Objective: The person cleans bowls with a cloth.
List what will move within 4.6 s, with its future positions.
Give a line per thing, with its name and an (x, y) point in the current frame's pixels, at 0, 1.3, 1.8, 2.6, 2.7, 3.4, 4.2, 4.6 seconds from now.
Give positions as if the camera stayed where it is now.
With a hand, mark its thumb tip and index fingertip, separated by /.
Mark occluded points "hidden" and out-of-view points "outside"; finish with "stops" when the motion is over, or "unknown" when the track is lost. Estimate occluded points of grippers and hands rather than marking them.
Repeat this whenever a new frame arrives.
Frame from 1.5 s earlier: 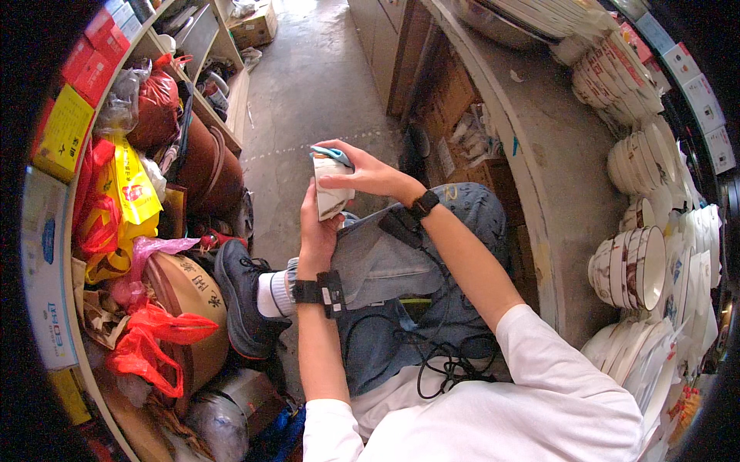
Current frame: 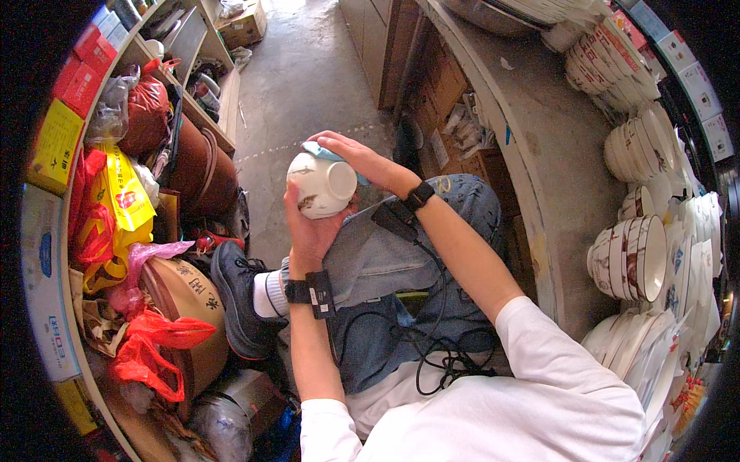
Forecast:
white ceramic bowl with brown pattern: (320, 184) (322, 187) (310, 177) (310, 175) (315, 175) (312, 177) (306, 180) (322, 193)
light blue cloth: (327, 154) (321, 163) (328, 156) (338, 153) (342, 153) (338, 155) (332, 155) (327, 159)
left hand: (285, 182)/(325, 163) (288, 181)/(310, 170) (274, 187)/(294, 165) (294, 188)/(311, 165) (285, 188)/(307, 164) (292, 191)/(304, 170) (281, 193)/(296, 165) (276, 190)/(305, 170)
right hand: (319, 141)/(303, 147) (306, 159)/(316, 154) (320, 131)/(315, 148) (325, 129)/(306, 147) (327, 130)/(309, 148) (325, 133)/(307, 149) (321, 133)/(301, 152) (316, 145)/(307, 155)

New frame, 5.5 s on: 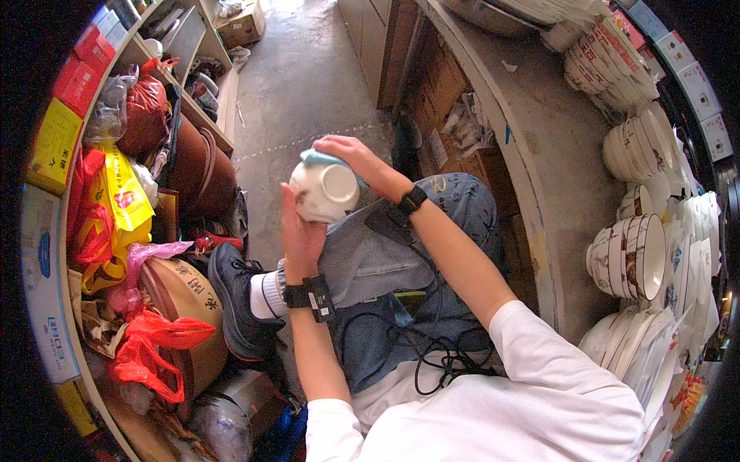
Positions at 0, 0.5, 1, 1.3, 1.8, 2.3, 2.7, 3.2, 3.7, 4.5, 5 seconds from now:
white ceramic bowl with brown pattern: (323, 191) (304, 179) (319, 183) (308, 174) (315, 176) (315, 176) (313, 171) (311, 184) (293, 185) (306, 183) (307, 189)
light blue cloth: (326, 158) (328, 151) (325, 150) (331, 147) (331, 148) (329, 149) (335, 143) (313, 165) (318, 161) (317, 167) (311, 182)
left hand: (282, 185)/(309, 169) (279, 192)/(293, 166) (287, 188)/(303, 166) (295, 193)/(302, 169) (297, 193)/(303, 172) (286, 187)/(301, 165) (281, 185)/(302, 161) (278, 178)/(309, 163) (256, 192)/(282, 166) (267, 183)/(283, 163) (272, 185)/(291, 166)
right hand: (316, 143)/(308, 156) (321, 131)/(300, 148) (322, 134)/(308, 147) (324, 130)/(305, 142) (323, 132)/(306, 148) (324, 129)/(315, 145) (332, 121)/(320, 134) (305, 164)/(312, 152) (317, 144)/(318, 143) (312, 176)/(313, 163) (312, 197)/(298, 178)

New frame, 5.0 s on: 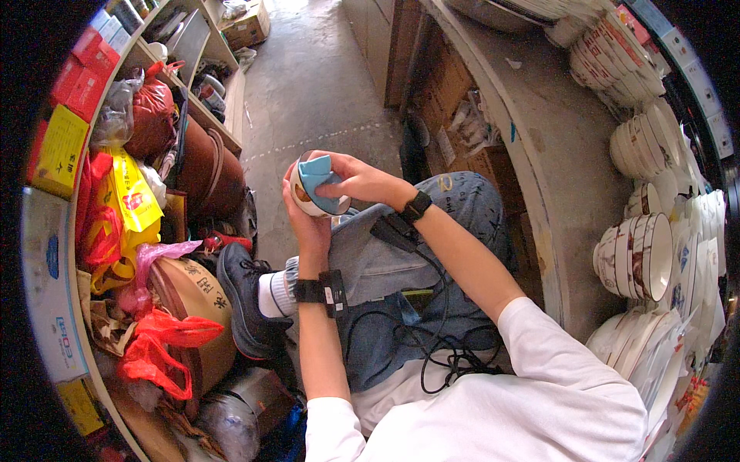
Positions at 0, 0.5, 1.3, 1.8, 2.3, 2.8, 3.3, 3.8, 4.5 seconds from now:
light blue cloth: (318, 181) (336, 129) (301, 166) (300, 174) (304, 199) (329, 149) (309, 169) (317, 195) (317, 196)
right hand: (319, 196)/(305, 178) (332, 145)/(326, 131) (315, 182)/(294, 167) (309, 191)/(287, 179) (312, 202)/(301, 193) (338, 136)/(326, 127) (325, 186)/(305, 180) (313, 199)/(312, 189) (314, 171)/(317, 165)

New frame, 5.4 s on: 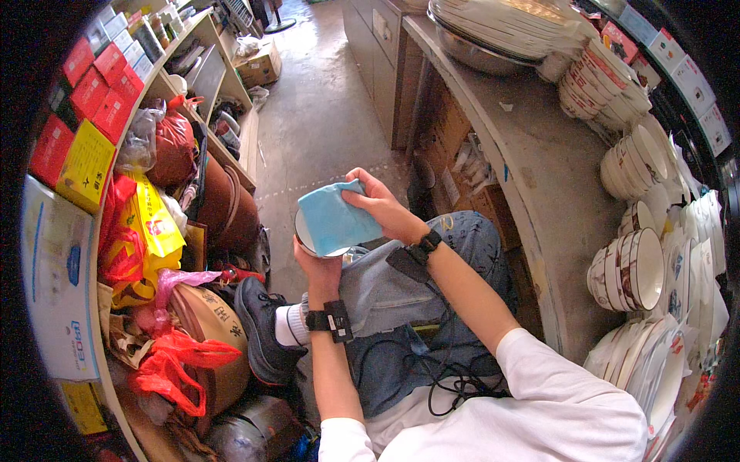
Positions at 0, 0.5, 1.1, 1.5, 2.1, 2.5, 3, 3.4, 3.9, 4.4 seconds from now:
white ceramic bowl with brown pattern: (324, 231) (332, 231) (338, 230) (338, 220) (340, 217) (338, 215) (329, 218) (336, 221) stops
light blue cloth: (338, 216) (339, 214) (343, 221) (349, 206) (353, 202) (352, 201) (376, 173) (347, 191) (348, 183) (336, 196)
left hand: (299, 228)/(315, 210) (303, 229)/(320, 209) (306, 221)/(326, 212) (323, 220)/(316, 201) (336, 216)/(317, 199) (332, 218)/(316, 207) (332, 233)/(322, 218) (333, 232)/(321, 217) (337, 235)/(329, 217) (336, 235)/(330, 218)
right hand: (342, 194)/(346, 183) (339, 202)/(342, 181) (338, 230)/(324, 206) (343, 206)/(339, 198) (353, 201)/(337, 182) (353, 199)/(339, 181) (376, 170)/(373, 155) (341, 202)/(341, 188) (352, 188)/(347, 169) (336, 203)/(331, 185)

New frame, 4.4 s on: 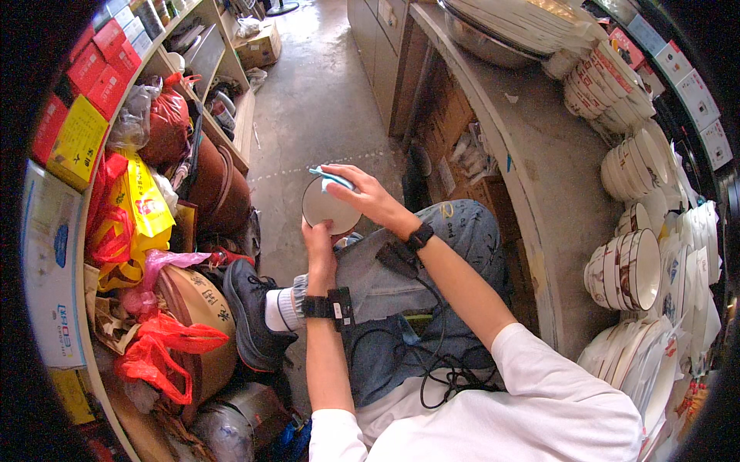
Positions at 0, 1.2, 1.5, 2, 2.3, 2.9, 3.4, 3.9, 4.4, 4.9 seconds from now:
white ceramic bowl with brown pattern: (331, 204) (332, 197) (333, 196) (333, 198) (332, 191) (333, 193) (342, 177) (338, 191) (315, 203) (335, 197)
light blue cloth: (333, 178) (354, 178) (357, 179) (356, 183) (365, 174) (360, 175) (371, 165) (359, 175) (374, 166) (357, 173)
left hand: (330, 219)/(324, 201) (330, 210)/(320, 196) (322, 209)/(310, 194) (331, 211)/(318, 194) (334, 201)/(327, 197) (323, 203)/(310, 189) (316, 199)/(313, 188) (299, 203)/(304, 191) (290, 209)/(302, 197) (293, 202)/(330, 189)
right hand: (332, 184)/(327, 166) (343, 191)/(335, 173) (347, 183)/(336, 165) (347, 185)/(338, 166) (342, 183)/(334, 168) (350, 180)/(347, 166) (360, 168)/(369, 164) (350, 183)/(356, 171) (360, 159)/(355, 153) (333, 181)/(336, 165)

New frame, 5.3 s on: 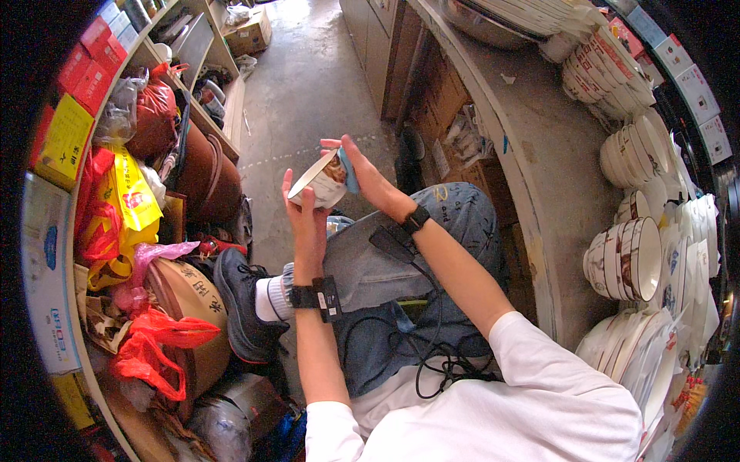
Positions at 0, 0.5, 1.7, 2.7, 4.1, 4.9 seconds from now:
white ceramic bowl with brown pattern: (320, 181) (327, 188) (332, 201) (323, 202) (324, 211) (328, 214)
light blue cloth: (347, 169) (346, 170) (353, 181) (347, 186) (321, 208) (328, 209)
left hand: (302, 187)/(292, 170) (304, 186)/(314, 167) (289, 192)/(318, 194) (280, 192)/(310, 194) (470, 266)/(490, 261) (449, 267)/(457, 263)
right hand: (344, 140)/(322, 146) (343, 146)/(327, 142) (339, 155)/(342, 178) (337, 154)/(337, 175) (316, 184)/(320, 197) (323, 180)/(323, 195)

